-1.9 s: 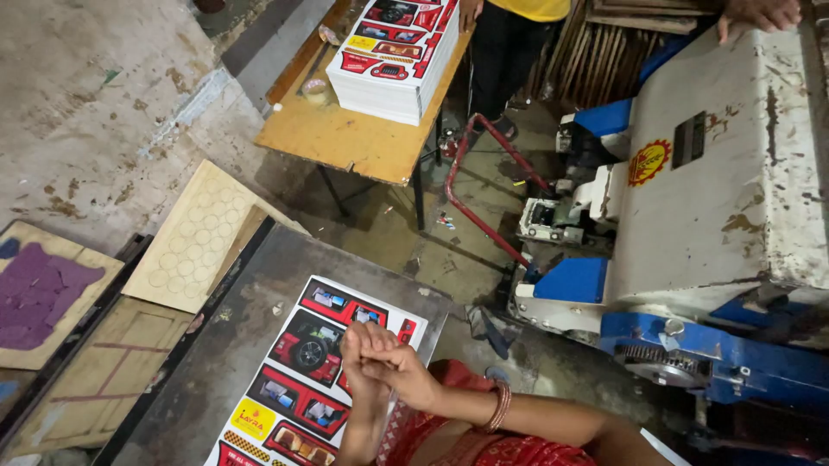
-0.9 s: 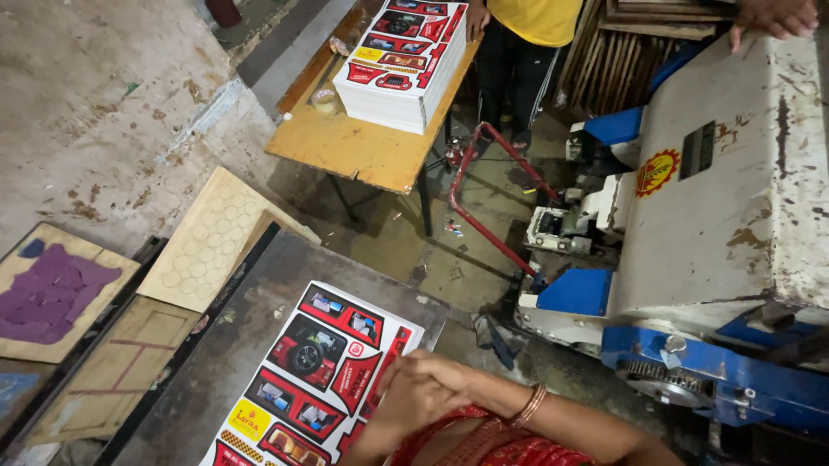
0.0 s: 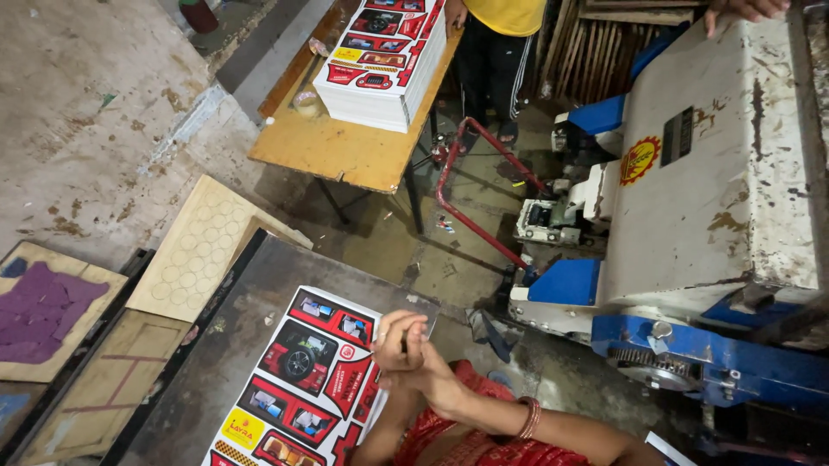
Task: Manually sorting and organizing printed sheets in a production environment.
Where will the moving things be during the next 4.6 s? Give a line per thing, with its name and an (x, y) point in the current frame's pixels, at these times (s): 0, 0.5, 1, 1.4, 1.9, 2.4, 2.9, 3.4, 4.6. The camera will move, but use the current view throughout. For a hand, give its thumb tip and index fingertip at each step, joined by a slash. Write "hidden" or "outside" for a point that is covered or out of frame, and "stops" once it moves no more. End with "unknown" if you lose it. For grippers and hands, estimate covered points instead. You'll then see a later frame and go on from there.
left hand: (415, 324)/(417, 318) (407, 336)/(425, 330) (432, 328)/(408, 298) (395, 308)/(395, 299) (385, 338)/(389, 335) (373, 331)/(376, 315) (424, 350)/(433, 361) (431, 340)/(441, 352) (427, 358)/(432, 390)
right hand: (388, 383)/(386, 342) (395, 346)/(390, 335) (402, 322)/(386, 303) (389, 356)/(363, 328) (515, 304)/(499, 296) (743, 273)/(721, 276) (419, 356)/(416, 368) (423, 352)/(419, 364) (417, 359)/(417, 384)

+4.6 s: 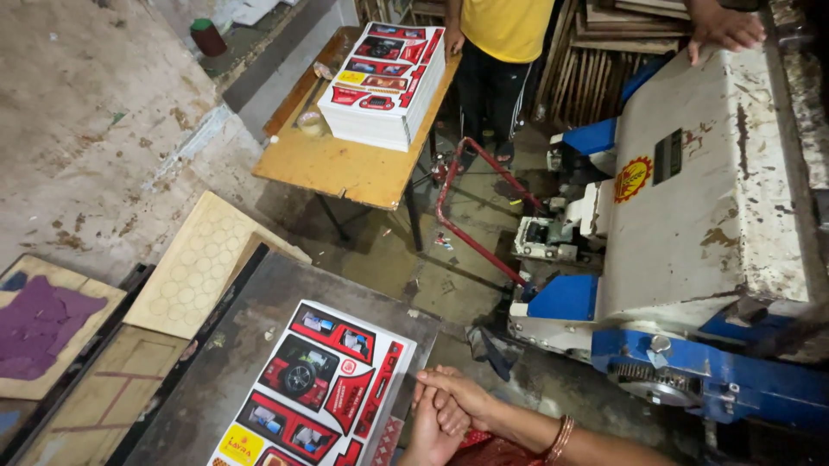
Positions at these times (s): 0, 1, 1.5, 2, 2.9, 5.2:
left hand: (430, 371)/(435, 404) (420, 422)/(431, 440) (435, 445)/(429, 453) (487, 412)/(496, 421) (414, 452)/(425, 436) outside
right hand: (421, 372)/(421, 398) (419, 423)/(435, 436) outside outside/(493, 465) outside outside

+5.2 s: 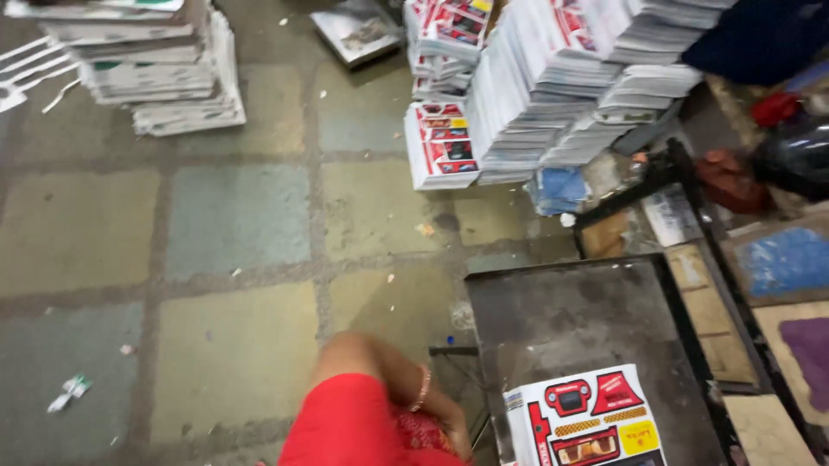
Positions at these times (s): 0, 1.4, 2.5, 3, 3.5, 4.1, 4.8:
right hand: outside/(483, 459) outside outside outside outside outside outside

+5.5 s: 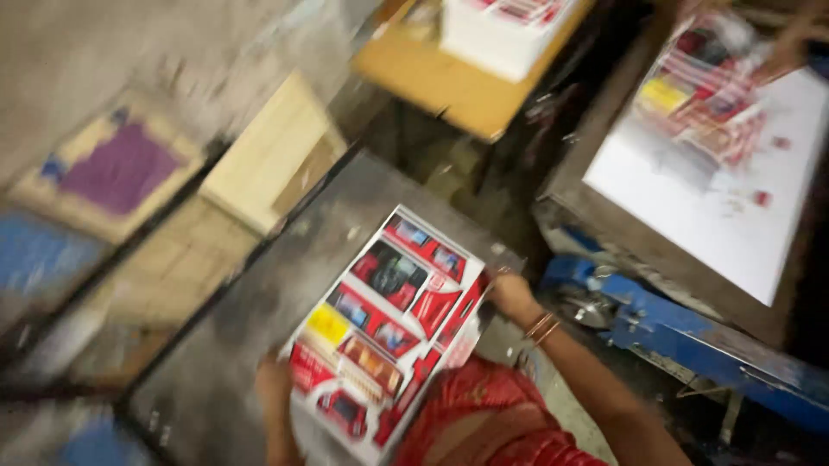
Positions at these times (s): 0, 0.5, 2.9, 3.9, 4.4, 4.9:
red car sticker sheet: (382, 330) (514, 257) stops
red car sticker sheet: (700, 93) (700, 93) (700, 93) (700, 93) (700, 93) (549, 204)
left hand: (285, 351)/(275, 342) (286, 308)/(258, 308) (514, 292)/(523, 320) (640, 271)/(648, 274) (604, 262)/(603, 259) (514, 254)/(515, 258)
right hand: (488, 293)/(487, 265) (733, 249)/outside unknown

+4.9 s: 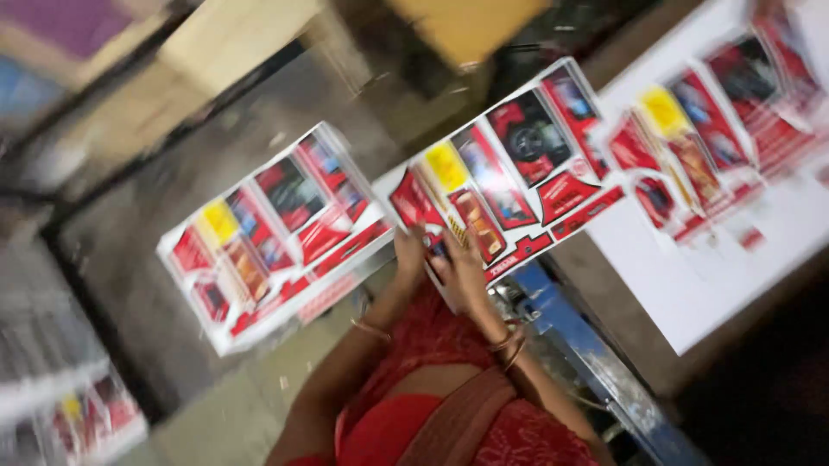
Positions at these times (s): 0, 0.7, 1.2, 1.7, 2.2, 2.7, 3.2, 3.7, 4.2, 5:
red car sticker sheet: (499, 179) (221, 260) (242, 272) (283, 236) (283, 236) (283, 236) hidden hidden hidden hidden
red car sticker sheet: (710, 136) hidden hidden hidden (787, 199) (279, 224) (222, 253) (243, 258) (304, 221) (304, 221)
red car sticker sheet: hidden hidden hidden outside outside outside hidden hidden hidden (450, 207)
left hand: (421, 228)/(424, 232) (153, 274)/(121, 266) (167, 254)/(157, 245) (414, 253)/(420, 231) (478, 255)/(485, 244) (216, 253)/(211, 249) (167, 266)/(147, 250) (186, 235)/(172, 223) (456, 256)/(464, 237) (351, 218)/(352, 227)
right hand: (441, 262)/(449, 232) (344, 272)/(337, 215) (364, 267)/(371, 231) (616, 326)/(604, 327) (632, 234)/(662, 232) (361, 260)/(354, 244) (364, 253)/(362, 208) (377, 268)/(386, 237) (671, 377)/(645, 363) (414, 283)/(415, 261)

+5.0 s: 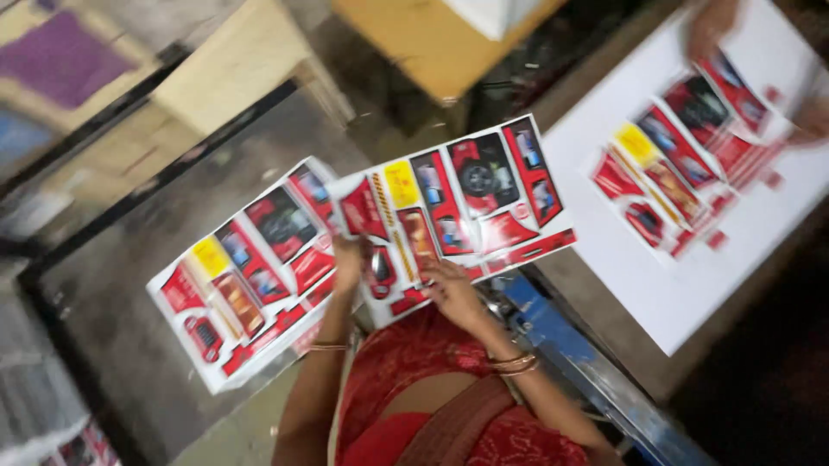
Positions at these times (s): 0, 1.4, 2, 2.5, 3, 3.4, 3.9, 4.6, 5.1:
red car sticker sheet: (453, 217) (255, 263) (255, 263) (255, 263) hidden hidden hidden hidden hidden
red car sticker sheet: (686, 158) (686, 158) (686, 158) (395, 178) (225, 273) (258, 269) (254, 262) stops
red car sticker sheet: hidden outside outside outside hidden hidden hidden (730, 192) (332, 223)
left hand: (361, 237)/(362, 245) (334, 235)/(326, 217) (469, 256)/(475, 242) (321, 237)/(320, 232) (167, 298)/(149, 291) (175, 278)/(177, 271) (360, 241)/(358, 224) (474, 250)/(478, 237) (250, 256)/(245, 255)
right hand: (423, 288)/(424, 268) (455, 295)/(458, 289) (785, 270)/(782, 276) (399, 263)/(399, 245) (334, 289)/(327, 236) (368, 277)/(376, 230) (449, 301)/(450, 300) (639, 230)/(671, 225) (379, 254)/(376, 246)

